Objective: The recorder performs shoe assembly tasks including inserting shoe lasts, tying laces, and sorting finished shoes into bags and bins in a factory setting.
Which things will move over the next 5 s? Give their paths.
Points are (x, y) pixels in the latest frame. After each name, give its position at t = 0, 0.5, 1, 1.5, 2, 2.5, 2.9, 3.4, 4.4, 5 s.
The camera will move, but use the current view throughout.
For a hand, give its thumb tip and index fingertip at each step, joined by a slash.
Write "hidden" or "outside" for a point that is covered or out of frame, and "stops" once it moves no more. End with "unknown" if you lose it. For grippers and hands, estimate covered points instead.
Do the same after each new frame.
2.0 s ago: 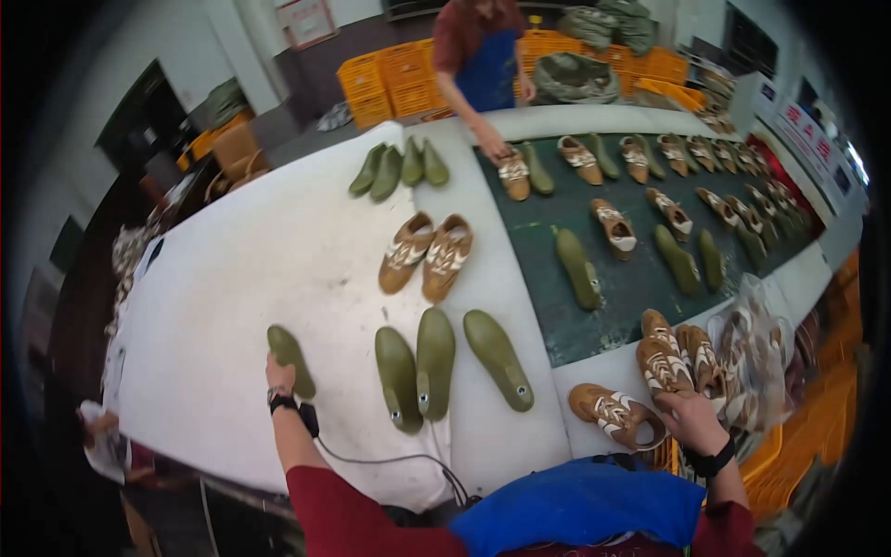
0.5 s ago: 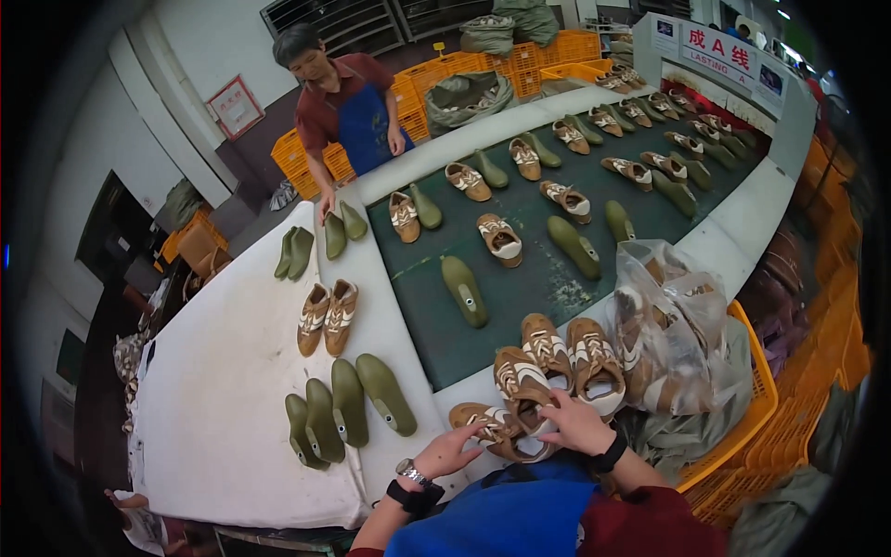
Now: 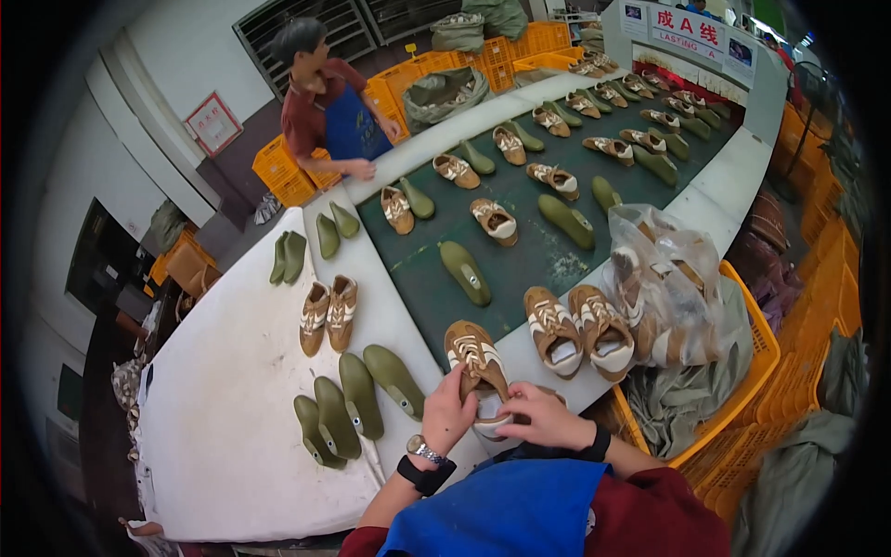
brown and white sneaker upper: (477, 373) (449, 376) (446, 412) (456, 386) (462, 375) (475, 295) (456, 238) stops
brown and white sneaker upper: (546, 400) (546, 400) (546, 400) (546, 400) (546, 400) (546, 400) (546, 400) (546, 400) (483, 367) (422, 395)
left hand: (473, 391)/(463, 362) (429, 420)/(419, 391) (421, 427)/(420, 407) (428, 407)/(428, 379) (427, 396)/(417, 369) (365, 433)/(350, 415) (377, 412)/(358, 394) (383, 410)/(367, 396) (421, 412)/(398, 386) (419, 412)/(408, 390)
right hand: (502, 431)/(503, 406) (457, 407)/(455, 387) (474, 413)/(472, 406) (457, 403)/(454, 391) (463, 429)/(464, 410) (456, 304)/(458, 293) (405, 319)/(404, 311) (404, 422)/(390, 392) (511, 391)/(511, 359) (440, 409)/(430, 388)

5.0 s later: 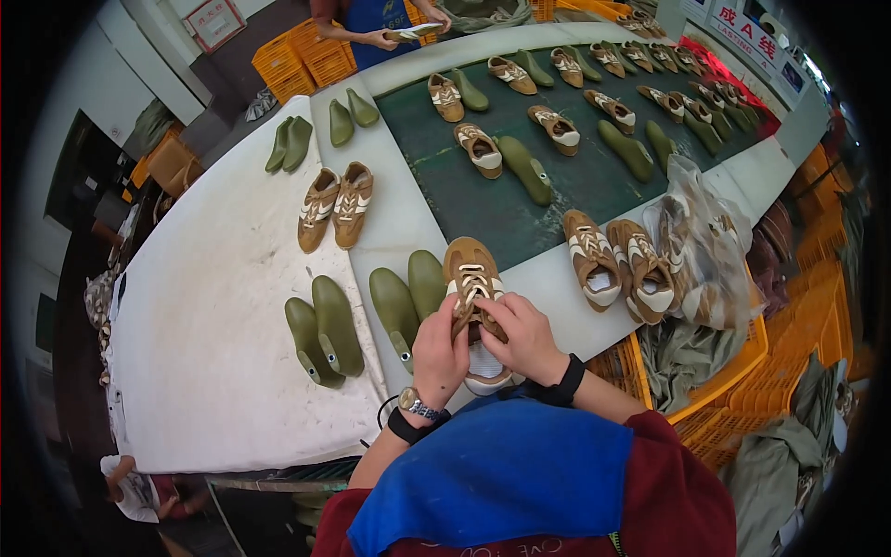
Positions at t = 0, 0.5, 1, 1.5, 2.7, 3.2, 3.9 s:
brown and white sneaker upper: (476, 306) (477, 311) (484, 317) (465, 309) (475, 313) (479, 307) (489, 269)
brown and white sneaker upper: (592, 259) (592, 259) (592, 259) (592, 254) (524, 296) (533, 285) (533, 285)
left hand: (462, 327)/(456, 298) (460, 336)/(449, 305) (465, 337)/(478, 334) (461, 319)/(467, 309) (426, 328)/(412, 299) (463, 336)/(463, 311) (466, 297)/(460, 268)
right hand: (489, 325)/(484, 298) (492, 337)/(484, 335) (494, 339)/(491, 331) (586, 302)/(593, 288) (516, 355)/(523, 345) (475, 322)/(470, 314) (514, 292)/(522, 268)

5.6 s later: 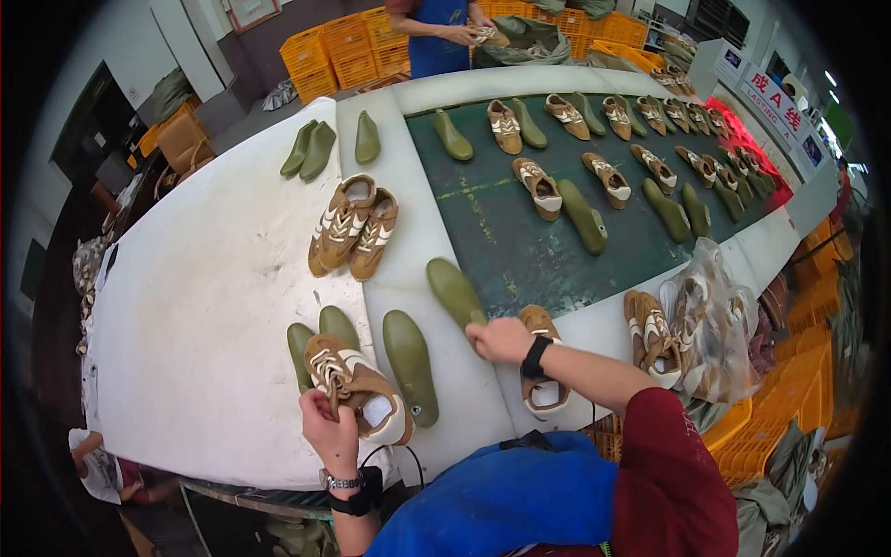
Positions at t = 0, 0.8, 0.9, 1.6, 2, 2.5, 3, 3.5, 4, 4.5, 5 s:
green shoe last: (457, 295) (534, 263) stops
brown and white sneaker upper: (355, 389) (458, 228) (458, 221) (485, 206) stops
brown and white sneaker upper: (543, 362) (552, 362) (552, 362) (552, 360) (549, 352) (551, 361) (553, 382) stops
bunch of brown sneaker uppers: (352, 227) (352, 227) (352, 227) (352, 241) (350, 247) (405, 246) (516, 237) (723, 298) (699, 339) (729, 274) (732, 317)
clear plastic bag of sneaker uppers: (710, 323) (710, 323) (710, 323) (710, 323) (710, 323) (710, 323) (712, 327) (754, 357) (754, 325) (749, 323) (724, 317)
left hand: (339, 408)/(326, 395) (451, 226)/(449, 208) (452, 221)/(450, 203) (341, 216)/(300, 213) (331, 231)/(333, 236) (408, 230)/(408, 225) (498, 226)/(502, 210) (708, 284)/(714, 284) (709, 324)/(712, 333) (738, 261)/(736, 254) (730, 326)/(740, 294)
right hand: (481, 342)/(478, 338) (566, 375)/(562, 363) (568, 383)/(565, 372) (567, 372)/(564, 363) (552, 331)/(545, 323) (569, 373)/(565, 364) (742, 384)/(747, 377) (668, 400)/(660, 385) (786, 314)/(783, 313) (793, 324)/(785, 333) (784, 331)/(788, 324)

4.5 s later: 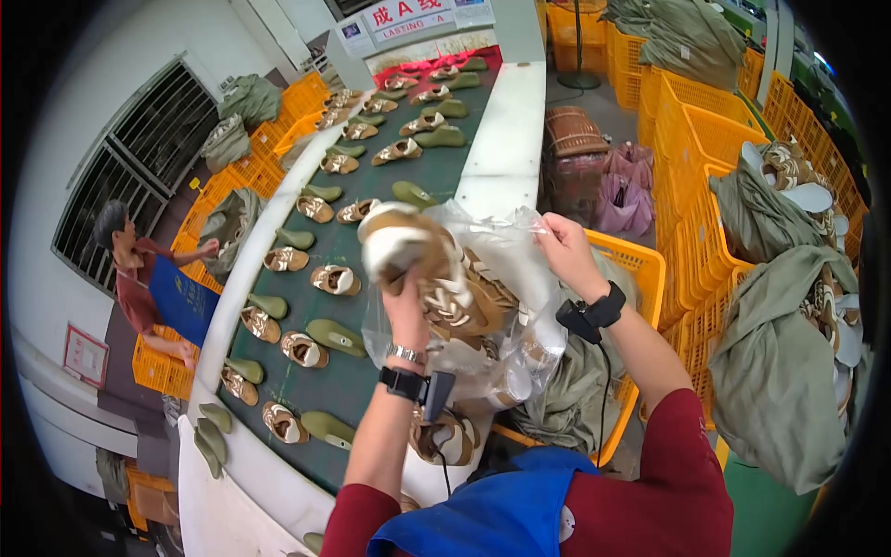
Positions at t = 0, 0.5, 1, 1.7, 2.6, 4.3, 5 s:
brown and white sneaker upper: (399, 509) (399, 509) (399, 509) (382, 535) (385, 534) outside outside
brown and white sneaker upper: (445, 436) (445, 436) (374, 421) (412, 470) stops
brown and white sneaker upper: hidden hidden (423, 414) (418, 437) stops
bunch of brown sneaker uppers: (432, 276) (473, 308) (462, 312) stops
clear plastic bag of sneaker uppers: (480, 306) (465, 320) stops
left hand: (411, 271)/(409, 262) (456, 346)/(438, 301) (410, 427)/(387, 408) (396, 552)/(377, 533) outside outside outside
right hand: (534, 225)/(539, 244) (527, 256)/(526, 237) (455, 470)/(441, 456) (437, 472)/(424, 462) outside (372, 555)/outside outside

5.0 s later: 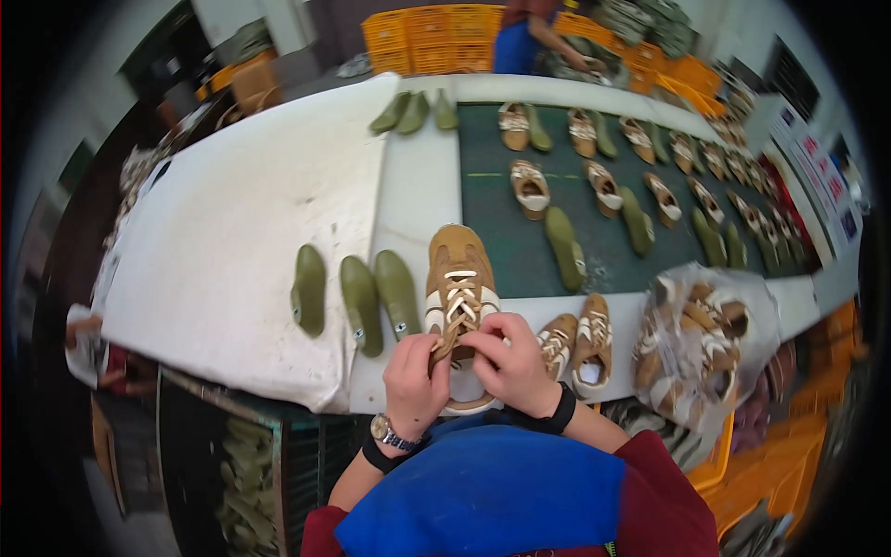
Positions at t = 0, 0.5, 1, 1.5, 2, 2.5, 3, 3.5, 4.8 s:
green shoe last: (398, 294) (398, 294) (398, 294) (398, 294) (401, 294) (492, 236) (520, 234) stops
brown and white sneaker upper: (461, 313) (544, 309) (546, 309) (502, 301) (496, 323) (538, 307) (538, 285) (503, 262) (495, 139)
left hand: (442, 353)/(437, 340) (482, 329)/(496, 305) (500, 335)/(521, 333) (472, 323)/(477, 291) (413, 318)/(404, 291) (489, 258)/(488, 239) (485, 268)/(493, 264) (441, 306)/(463, 304) (373, 322)/(368, 309)
right hand: (482, 350)/(471, 336) (527, 354)/(526, 343) (542, 347)/(553, 327) (491, 378)/(504, 359) (488, 383)/(498, 368) (506, 384)/(515, 371) (513, 364)/(528, 357) (496, 393)/(496, 368) (506, 160)/(510, 169)

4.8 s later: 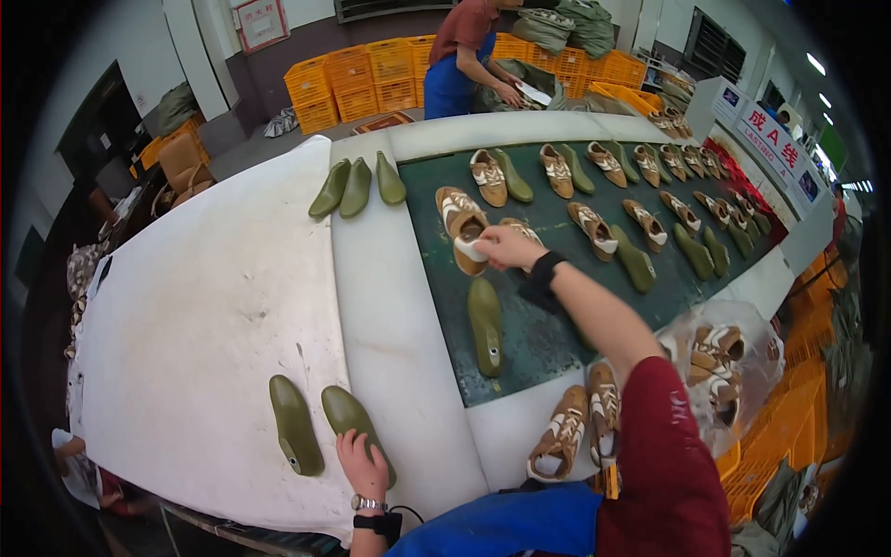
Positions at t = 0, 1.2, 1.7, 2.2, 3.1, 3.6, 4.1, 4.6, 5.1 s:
green shoe last: (356, 433) (413, 430) (458, 426) stops
brown and white sneaker upper: (464, 228) (490, 274) stops
brown and white sneaker upper: (560, 434) (567, 435) (552, 428) (554, 438) (534, 427) (545, 434) stops
brown and white sneaker upper: (604, 409) (604, 409) (606, 413) (622, 406) (597, 427) (606, 438) stops
left hand: (373, 450)/(364, 439) (416, 447)/(412, 434) (515, 475)/(532, 452) (531, 457)/(536, 438) (509, 475)/(511, 458) (412, 463)/(407, 444) (425, 465)/(423, 446) unknown
right hand: (478, 248)/(482, 254) (595, 461)/(583, 448) (590, 461)/(595, 447) (589, 464)/(597, 457) (571, 470)/(574, 458) (591, 441)/(601, 418) (693, 427)/(706, 419) (693, 418)/(710, 403) (675, 397)/(689, 377)

